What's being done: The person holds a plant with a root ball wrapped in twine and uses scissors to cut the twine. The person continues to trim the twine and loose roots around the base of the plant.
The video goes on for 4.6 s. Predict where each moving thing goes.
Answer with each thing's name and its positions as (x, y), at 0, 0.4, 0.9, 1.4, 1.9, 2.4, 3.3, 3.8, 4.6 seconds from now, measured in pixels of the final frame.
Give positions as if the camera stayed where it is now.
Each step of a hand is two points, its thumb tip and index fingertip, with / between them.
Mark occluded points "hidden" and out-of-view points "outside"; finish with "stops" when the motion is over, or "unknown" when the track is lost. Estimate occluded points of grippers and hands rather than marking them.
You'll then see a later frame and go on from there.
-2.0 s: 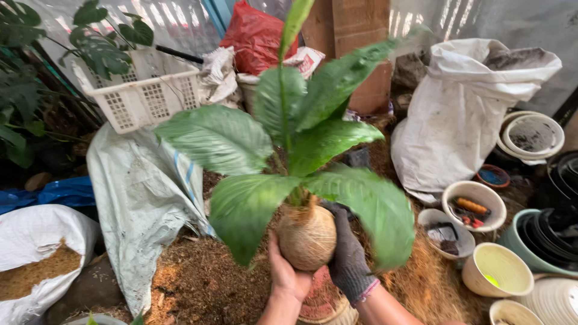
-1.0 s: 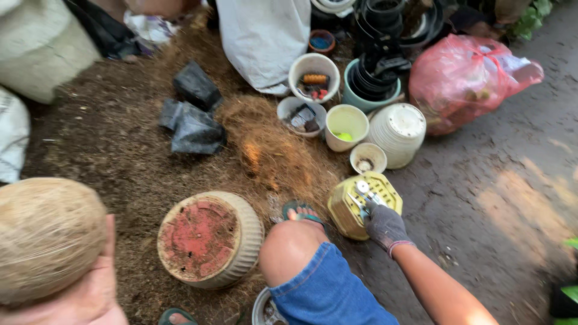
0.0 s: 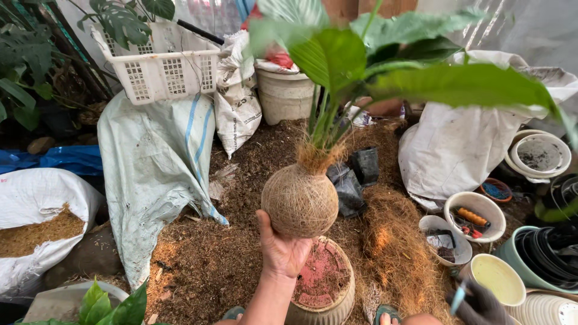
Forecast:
leafy plant with twine-wrapped root ball: (300, 200) (301, 224) (299, 232) (300, 233) (301, 233) (300, 232) stops
light blue-handled scissors: (458, 297) (362, 238) (357, 249) (362, 242) (353, 253) (353, 251) (362, 250) (355, 252) (352, 253)
left hand: (263, 214)/(287, 186) (272, 223)/(281, 208) (281, 226)/(274, 213) (288, 229)/(269, 215) (296, 234)/(267, 214) (298, 236)/(267, 212) (294, 234)/(261, 212) stops
right hand: (447, 288)/(448, 267) (361, 252)/(356, 225) (357, 262)/(351, 228) (360, 253)/(363, 218) (355, 263)/(351, 231) (356, 262)/(349, 239) (371, 254)/(352, 249) (364, 257)/(347, 247) (357, 264)/(346, 241)

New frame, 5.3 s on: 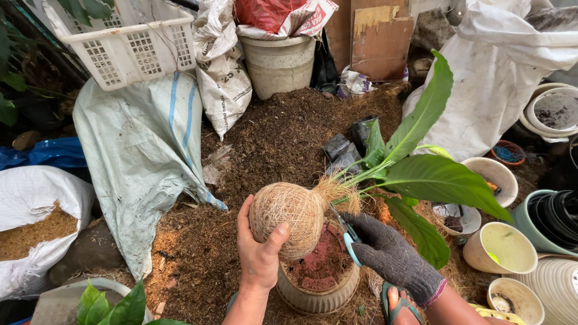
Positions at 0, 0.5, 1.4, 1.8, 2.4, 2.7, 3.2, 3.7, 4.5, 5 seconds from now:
right hand: (352, 248)/(343, 222) (350, 247)/(343, 224) (362, 235)/(340, 233) (360, 237)/(339, 230) (360, 236)/(340, 227) (360, 235)/(342, 225) (355, 239)/(342, 223) (366, 236)/(342, 234) (353, 247)/(343, 225) (353, 250)/(343, 224)

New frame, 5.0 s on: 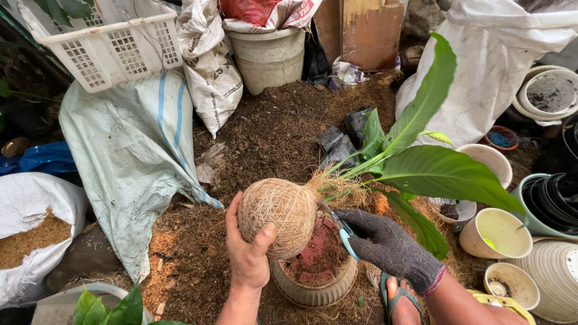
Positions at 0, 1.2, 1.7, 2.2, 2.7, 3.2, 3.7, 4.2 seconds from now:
leafy plant with twine-wrapped root ball: (278, 217) (276, 216) (278, 217) (277, 216) (283, 226) (284, 226) stops
left hand: (270, 227)/(241, 195) (273, 229)/(235, 197) (281, 233)/(238, 197) (292, 248)/(238, 198) (307, 264)/(253, 214) (303, 263)/(249, 213) (305, 270)/(257, 218) (306, 270)/(256, 218)
right hand: (348, 243)/(337, 217) (346, 235)/(330, 224) (345, 236)/(331, 223) (362, 231)/(336, 226) (366, 234)/(341, 231) (357, 236)/(336, 229) (359, 237)/(339, 232) (359, 238)/(342, 229)

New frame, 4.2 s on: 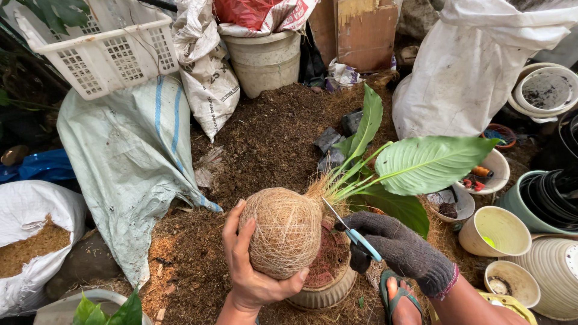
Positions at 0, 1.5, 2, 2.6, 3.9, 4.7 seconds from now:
light blue-handled scissors: (350, 232) (356, 228) (351, 232) (351, 232) (340, 238) (339, 233)
left hand: (303, 271)/(252, 221) (294, 273)/(242, 226) (302, 279)/(255, 235) (296, 276)/(245, 231) stops
right hand: (355, 238)/(339, 230) (372, 230)/(351, 238) (368, 233)/(345, 237) (366, 236)/(343, 238) (345, 251)/(333, 227) (345, 246)/(331, 226)

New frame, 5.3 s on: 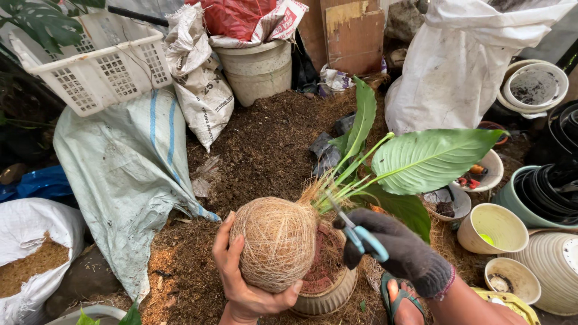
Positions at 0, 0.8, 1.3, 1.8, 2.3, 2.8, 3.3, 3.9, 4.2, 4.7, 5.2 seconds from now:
leafy plant with twine-wrapped root ball: (274, 244) (314, 243) (288, 234) (276, 238) (276, 237) (273, 237) stops
light blue-handled scissors: (351, 227) (363, 211) (346, 212) (339, 233) (335, 232) (334, 240) (332, 237) (329, 236) (329, 240) (337, 238) (339, 236)
left hand: (294, 279)/(238, 235) (293, 280)/(263, 226) (256, 233)/(266, 216) (252, 230)/(251, 217) (265, 233)/(239, 219) (266, 229)/(236, 224) (275, 230)/(238, 218) (282, 237)/(239, 217) stops
right hand: (358, 232)/(341, 223) (357, 210)/(338, 204) (348, 215)/(338, 210) (349, 235)/(333, 234) (348, 237)/(329, 236) (338, 255)/(332, 232) (335, 252)/(331, 226) (330, 255)/(326, 222) (333, 254)/(325, 231) (344, 244)/(330, 233) (353, 243)/(332, 242)

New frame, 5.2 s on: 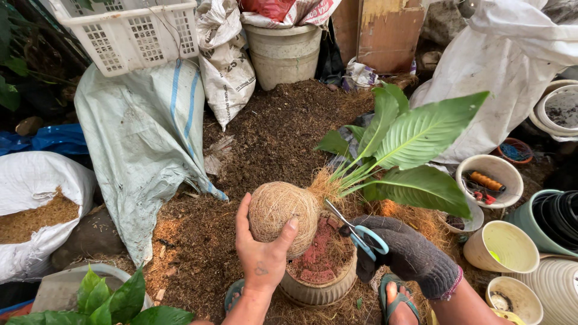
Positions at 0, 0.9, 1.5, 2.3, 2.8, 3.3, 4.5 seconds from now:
left hand: (294, 222)/(252, 195) (300, 228)/(257, 194) (301, 228)/(256, 195) (298, 229)/(257, 195) (298, 230)/(254, 196) (304, 237)/(256, 198) (296, 234)/(251, 199)
right hand: (367, 238)/(344, 235) (354, 239)/(337, 230) (349, 247)/(340, 225) (350, 237)/(339, 226) (372, 235)/(351, 239) (361, 238)/(342, 238) (361, 237)/(347, 229)

